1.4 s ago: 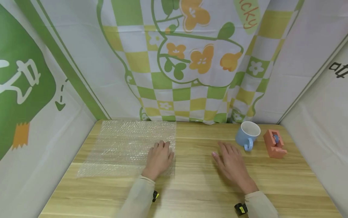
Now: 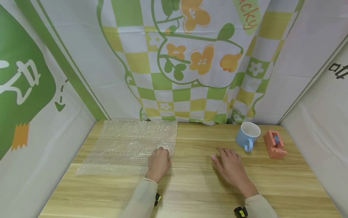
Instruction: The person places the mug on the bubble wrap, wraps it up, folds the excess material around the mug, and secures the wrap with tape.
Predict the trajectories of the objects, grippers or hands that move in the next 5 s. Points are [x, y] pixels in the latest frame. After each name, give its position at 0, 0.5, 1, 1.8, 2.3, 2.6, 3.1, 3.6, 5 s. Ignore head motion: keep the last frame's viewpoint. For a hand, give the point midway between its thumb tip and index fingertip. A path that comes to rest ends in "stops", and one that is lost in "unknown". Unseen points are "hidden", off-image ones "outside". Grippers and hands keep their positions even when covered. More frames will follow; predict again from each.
clear bubble wrap sheet: [132, 147] [136, 149] [150, 152] [161, 154] [161, 154] [162, 154] [162, 155] [164, 155] [191, 157]
left hand: [162, 158] [167, 157] [181, 160] [192, 162] [185, 159] [178, 158] [170, 157] [163, 157] [159, 158]
right hand: [209, 151] [208, 151] [208, 152] [207, 152] [198, 159] [194, 163] [192, 167] [196, 166] [223, 165]

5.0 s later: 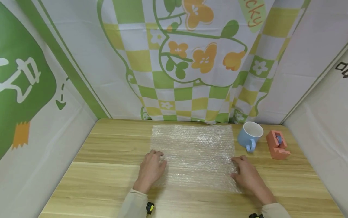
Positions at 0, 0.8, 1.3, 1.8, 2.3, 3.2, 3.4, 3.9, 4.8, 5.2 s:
light blue mug: [250, 135] [250, 135] [250, 135] [250, 135] [250, 135] [252, 133] [248, 133] [228, 137] [205, 141] [199, 143]
left hand: [160, 157] [165, 162] [166, 168] stops
right hand: [225, 165] [231, 161] [245, 149] [245, 145] [244, 142] [245, 141] [241, 143] [225, 148] [203, 152] [197, 154]

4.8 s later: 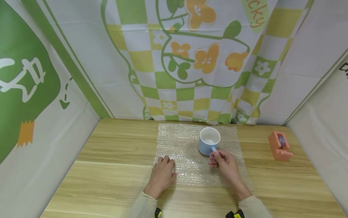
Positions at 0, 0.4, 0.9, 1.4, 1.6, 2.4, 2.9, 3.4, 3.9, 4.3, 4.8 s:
light blue mug: [209, 141] [203, 143] [201, 144] [201, 144] [202, 144] [201, 144] stops
right hand: [207, 152] [201, 154] [199, 155] [198, 155] [197, 156] [194, 156] [196, 157] [208, 163] [225, 177] [231, 178] [233, 174]

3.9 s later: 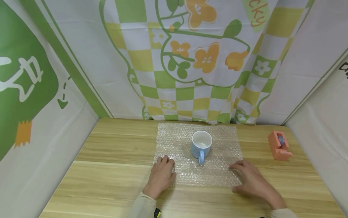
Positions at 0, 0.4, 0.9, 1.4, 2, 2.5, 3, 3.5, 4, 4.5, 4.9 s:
clear bubble wrap sheet: [200, 155] [200, 155] [200, 155] [200, 154] [200, 155] [193, 152] [187, 153] stops
right hand: [224, 176] [231, 178] [232, 173] [234, 178] [234, 170] [221, 150] [206, 137] [197, 133] [194, 134] [193, 135] [191, 138]

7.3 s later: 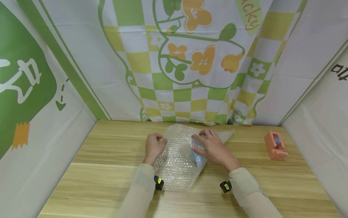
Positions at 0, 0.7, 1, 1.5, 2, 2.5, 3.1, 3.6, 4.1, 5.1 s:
clear bubble wrap sheet: [186, 153] [188, 153] [190, 154] [191, 154] [193, 155] [194, 156] [197, 156] [198, 156] [199, 155] [199, 153]
left hand: [160, 139] [172, 136] [177, 138] [179, 139] [186, 138] [190, 138] [193, 144] [194, 142] [195, 140] [198, 143]
right hand: [187, 142] [187, 142] [187, 142] [187, 142] [190, 142] [193, 139] [202, 141] [206, 150] [205, 151] [211, 152]

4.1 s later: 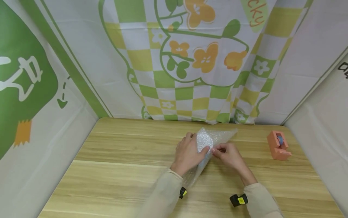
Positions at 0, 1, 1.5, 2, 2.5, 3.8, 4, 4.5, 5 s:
right hand: [207, 150] [213, 151] [213, 153] [210, 157] [208, 157] [210, 149] [211, 146] [207, 150] [206, 150]

